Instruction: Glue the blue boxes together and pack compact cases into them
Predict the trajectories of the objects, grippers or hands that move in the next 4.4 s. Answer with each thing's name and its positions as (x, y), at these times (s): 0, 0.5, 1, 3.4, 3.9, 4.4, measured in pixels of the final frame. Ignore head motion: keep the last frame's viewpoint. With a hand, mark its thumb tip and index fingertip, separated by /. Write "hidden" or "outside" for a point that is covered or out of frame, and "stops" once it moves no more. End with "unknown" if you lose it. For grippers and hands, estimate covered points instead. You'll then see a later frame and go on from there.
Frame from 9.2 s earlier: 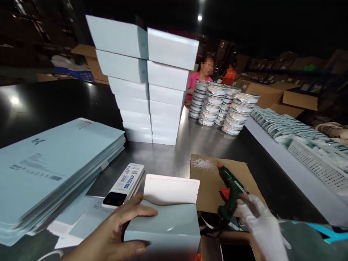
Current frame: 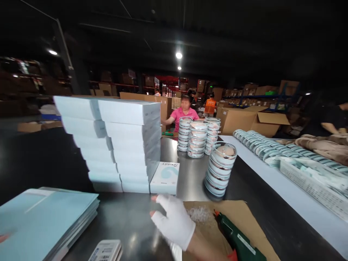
green hot glue gun: (238, 238) (238, 238) hidden hidden (236, 252) (222, 245)

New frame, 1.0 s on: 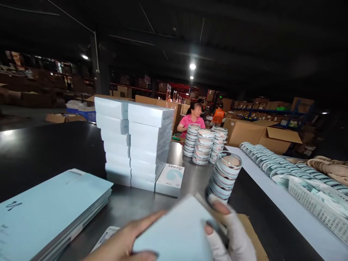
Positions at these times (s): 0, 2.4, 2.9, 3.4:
green hot glue gun: hidden hidden outside (221, 247)

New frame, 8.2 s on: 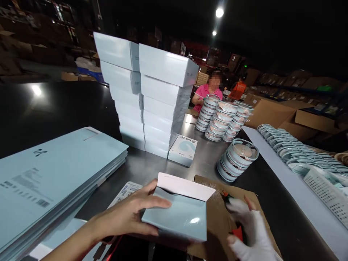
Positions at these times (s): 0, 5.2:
light blue box: (178, 212) (188, 143)
light blue box: (54, 170) (164, 236)
left hand: (156, 237)/(171, 209) (140, 257)/(150, 220)

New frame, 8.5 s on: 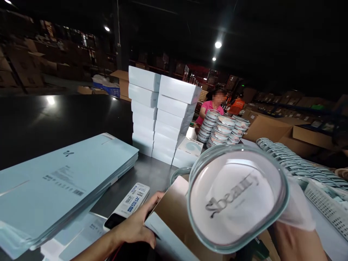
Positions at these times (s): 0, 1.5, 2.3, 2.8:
light blue box: (174, 225) (177, 220) (183, 214) (176, 224)
left hand: (159, 254)/(175, 195) (159, 233)/(171, 206) (175, 242)/(181, 207) (153, 245)/(166, 209)
right hand: (252, 157)/(242, 159) (250, 257)/outside unknown

